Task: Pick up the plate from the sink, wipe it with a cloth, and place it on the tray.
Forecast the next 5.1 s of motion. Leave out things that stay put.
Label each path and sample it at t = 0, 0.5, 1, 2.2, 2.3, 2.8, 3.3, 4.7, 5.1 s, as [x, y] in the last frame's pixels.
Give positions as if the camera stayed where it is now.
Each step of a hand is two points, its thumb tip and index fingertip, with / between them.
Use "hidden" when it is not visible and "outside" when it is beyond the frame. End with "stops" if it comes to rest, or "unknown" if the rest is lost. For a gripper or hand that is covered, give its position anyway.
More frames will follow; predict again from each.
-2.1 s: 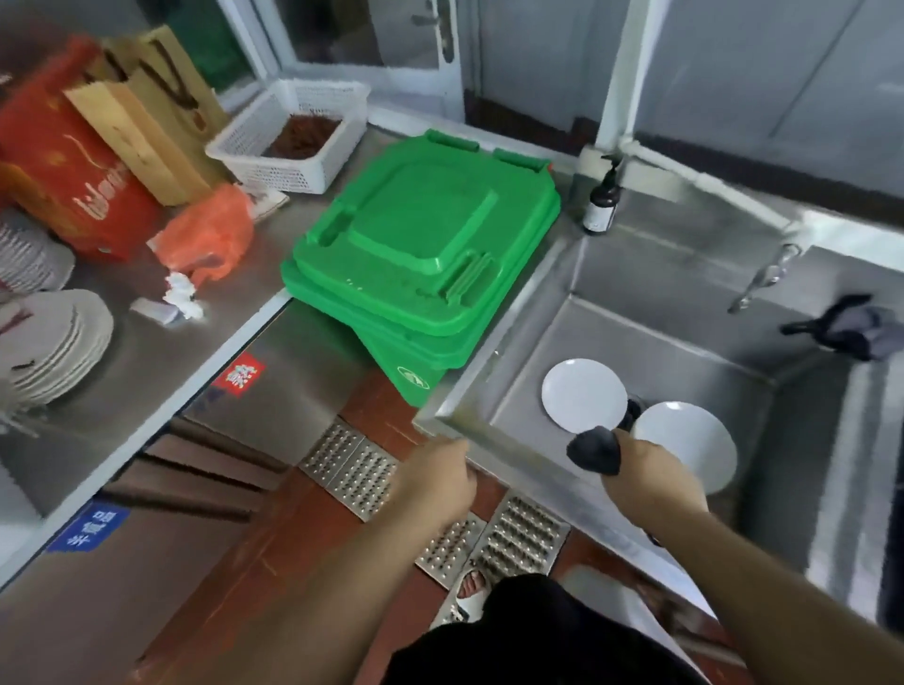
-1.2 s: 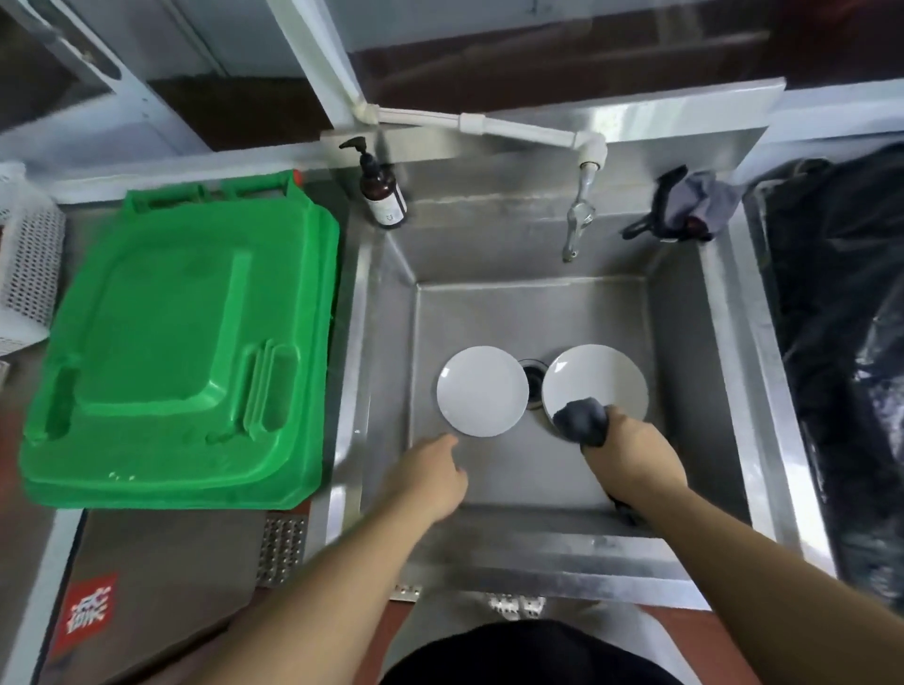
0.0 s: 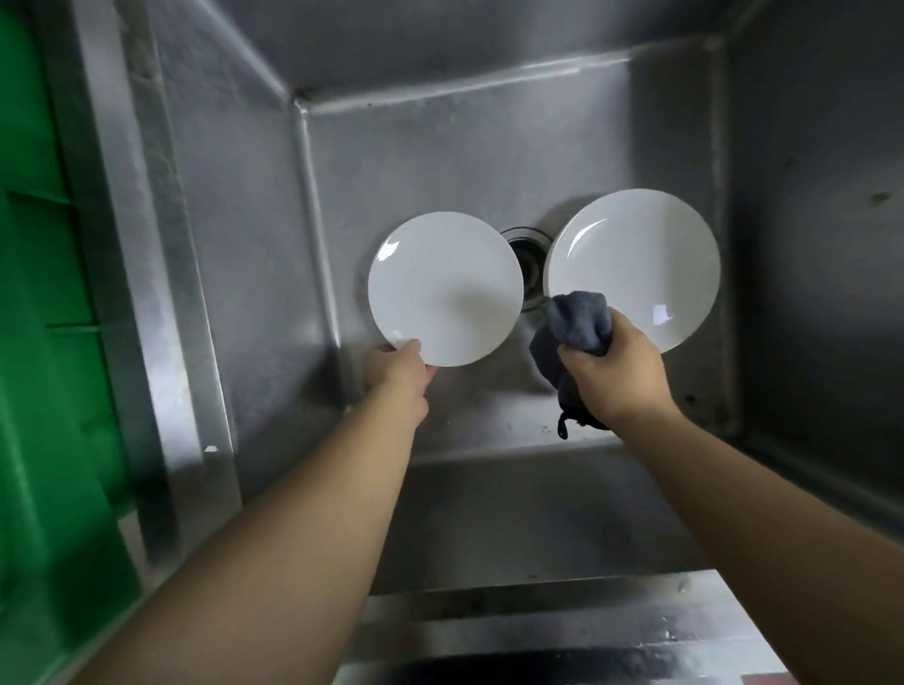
white plate: [445, 288] [408, 324] [439, 442] hidden hidden hidden hidden hidden hidden
dark gray cloth: [572, 343] [619, 378] [804, 476] hidden hidden hidden hidden hidden hidden
left hand: [418, 347]/[416, 336] [390, 374]/[376, 341] [365, 519]/[307, 401] unknown
right hand: [575, 350]/[581, 347] [619, 378]/[628, 350] [827, 446]/[839, 389] unknown

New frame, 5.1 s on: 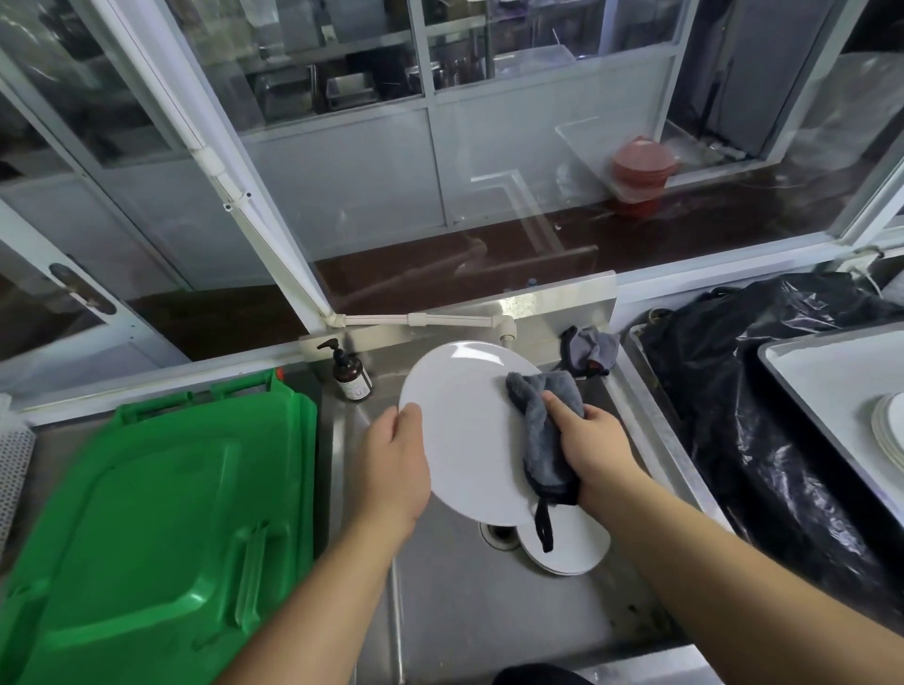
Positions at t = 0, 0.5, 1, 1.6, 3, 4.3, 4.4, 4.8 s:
white plate: [480, 432] [486, 427] [473, 420] [473, 440] [472, 418] [502, 441] [498, 430] [490, 422]
dark gray cloth: [547, 431] [552, 442] [533, 445] [547, 440] [525, 462] [494, 397] [508, 397] [513, 430]
left hand: [415, 404]/[432, 423] [431, 426]/[437, 425] [425, 420]/[443, 443] [413, 420]/[427, 421] [461, 440]/[461, 431] [509, 485]/[512, 449] [504, 482]/[505, 438] [509, 491]/[495, 422]
right hand: [540, 393]/[538, 414] [541, 405]/[539, 420] [535, 406]/[536, 431] [527, 397]/[527, 417] [522, 420]/[515, 442] [486, 382]/[485, 335] [508, 367]/[523, 337] [505, 392]/[487, 433]

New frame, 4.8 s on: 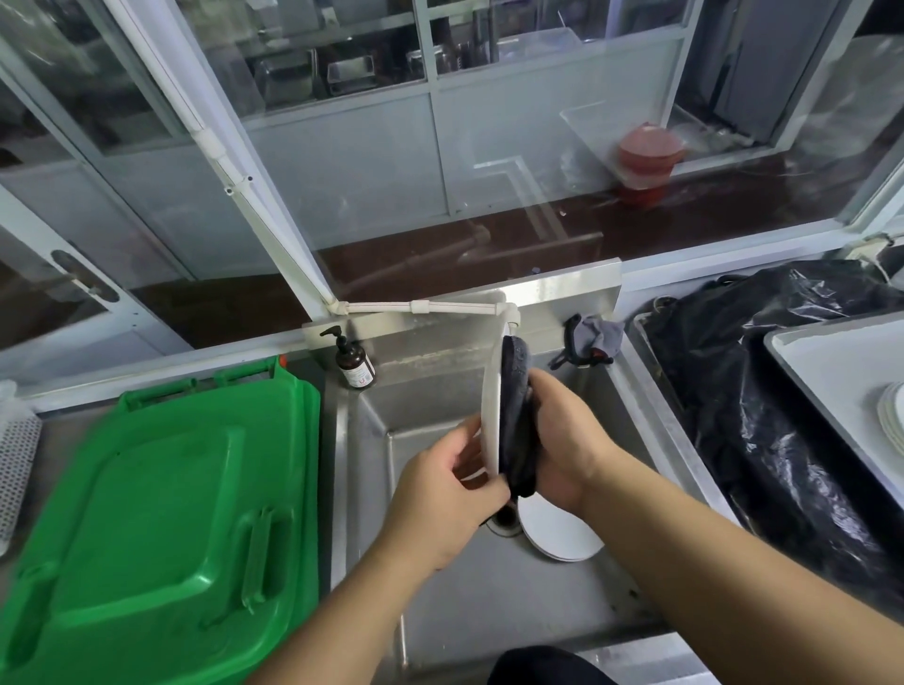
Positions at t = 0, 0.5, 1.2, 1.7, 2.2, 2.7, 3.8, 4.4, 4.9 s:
white plate: [494, 407] [501, 402] [478, 431] [466, 447] [473, 412] [486, 436] [486, 442] [493, 458] [468, 419]
dark gray cloth: [518, 414] [555, 395] [562, 454] [556, 451] [547, 440] [578, 426] [570, 426] [575, 436] [543, 447]
left hand: [514, 475]/[499, 407] [532, 487]/[520, 402] [416, 435]/[426, 426] [415, 451]/[420, 431] [452, 442]/[445, 412] [419, 405]/[434, 398] [418, 403]/[433, 394] [427, 406]/[452, 408] [445, 421]/[444, 403]
right hand: [510, 376]/[492, 417] [507, 410]/[505, 410] [566, 367]/[515, 393] [540, 409]/[525, 428] [543, 397]/[526, 414] [560, 385]/[535, 403] [555, 383]/[537, 404] [554, 396]/[538, 422] [537, 397]/[523, 419]

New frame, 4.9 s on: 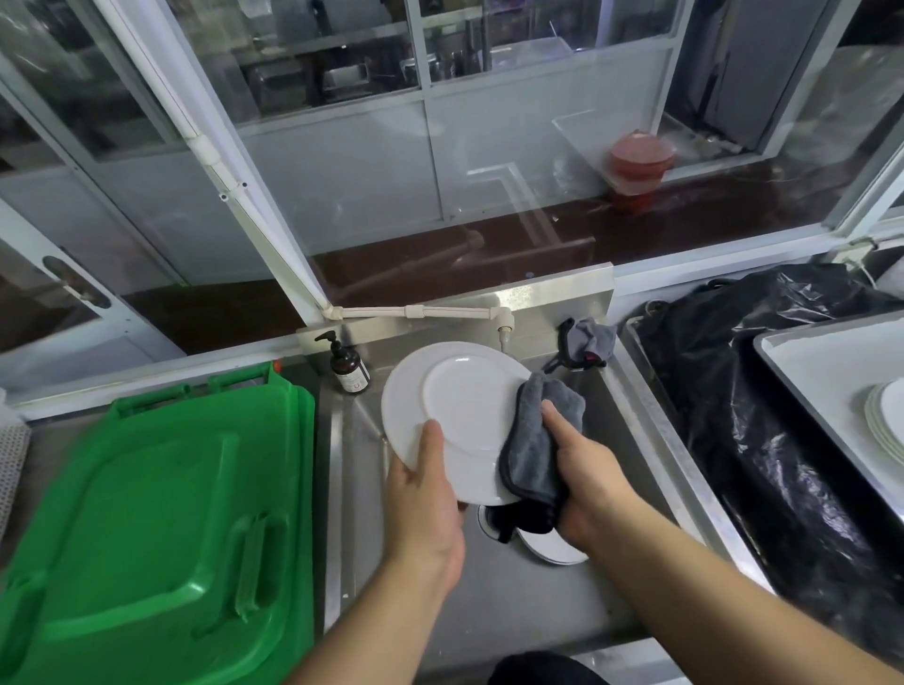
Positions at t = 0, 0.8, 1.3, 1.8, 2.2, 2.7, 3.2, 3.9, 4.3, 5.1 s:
white plate: [462, 422] [470, 417] [475, 412] [465, 399] [482, 422] [508, 401] [491, 421] [529, 394] [532, 408] [540, 484]
dark gray cloth: [537, 449] [542, 447] [557, 426] [492, 427] [514, 394] [456, 428] [516, 378] [573, 430] [615, 417] [647, 493]
left hand: [439, 425]/[438, 406] [462, 430]/[474, 421] [444, 428]/[455, 407] [473, 442]/[486, 416] [487, 451]/[498, 425] [472, 451]/[480, 418] [503, 469]/[516, 452] [484, 475]/[528, 412] [501, 482]/[540, 437] [455, 499]/[471, 478]
right hand: [530, 399]/[517, 422] [540, 395]/[524, 421] [548, 381]/[544, 402] [484, 426]/[481, 374] [510, 359]/[501, 354] [438, 440]/[431, 369] [514, 330]/[508, 343] [576, 340]/[519, 362] [585, 385]/[567, 386] [615, 465]/[614, 456]

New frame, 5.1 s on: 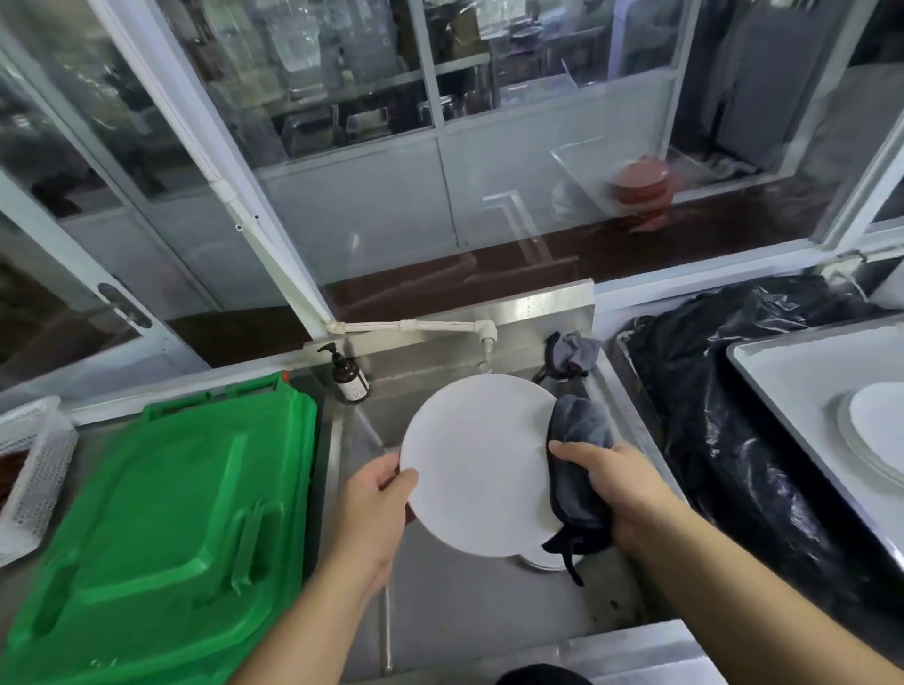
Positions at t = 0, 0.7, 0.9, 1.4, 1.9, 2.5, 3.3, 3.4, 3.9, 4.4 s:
white plate: [484, 465] [656, 577] [755, 628] outside outside outside outside outside outside [849, 474]
dark gray cloth: [578, 473] outside outside hidden hidden hidden outside outside outside outside
left hand: [411, 477]/[425, 460] [557, 565]/[581, 551] [685, 620]/[715, 608] outside outside outside outside outside outside [893, 442]/outside
right hand: [550, 449]/[552, 442] outside outside unknown

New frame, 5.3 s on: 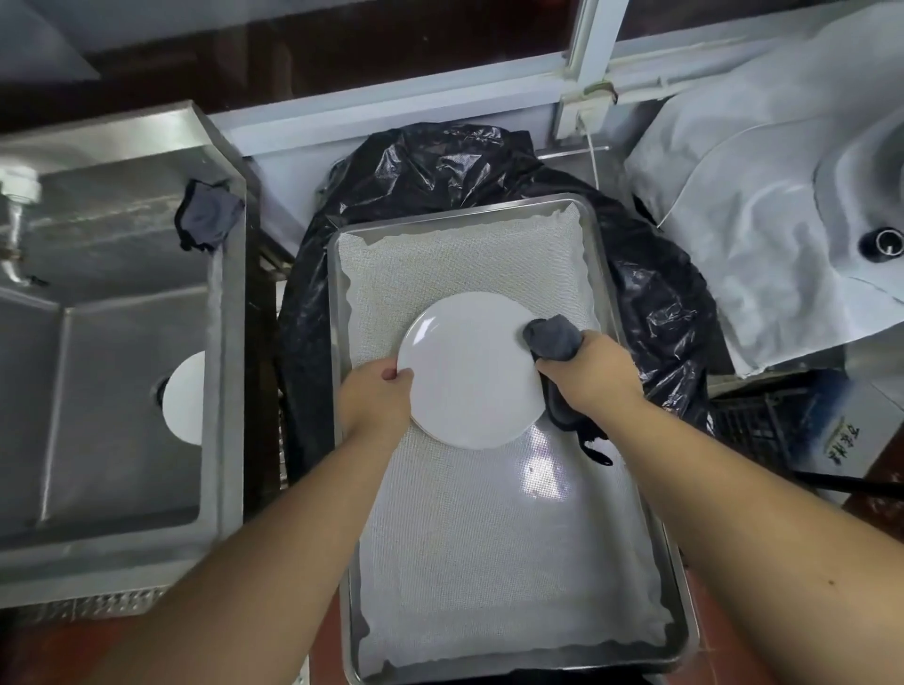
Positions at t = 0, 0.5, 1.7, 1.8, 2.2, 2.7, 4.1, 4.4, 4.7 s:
white plate: [473, 370] [479, 366] [480, 318] [480, 318] [480, 318] [480, 318] hidden hidden hidden
dark gray cloth: [559, 367] [589, 386] [512, 601] [495, 618] outside outside [43, 445] [87, 434] [154, 428]
left hand: [403, 369]/[415, 380] [400, 371]/[412, 388] [390, 679]/[374, 619] outside/[352, 655] outside outside outside outside/[5, 448] [53, 436]/[72, 428]
right hand: [544, 358]/[564, 356] [571, 373]/[586, 379] [547, 612]/[546, 601] [536, 628]/[533, 619] outside outside [37, 450]/[71, 439] [64, 441]/[102, 446] [132, 435]/[166, 435]

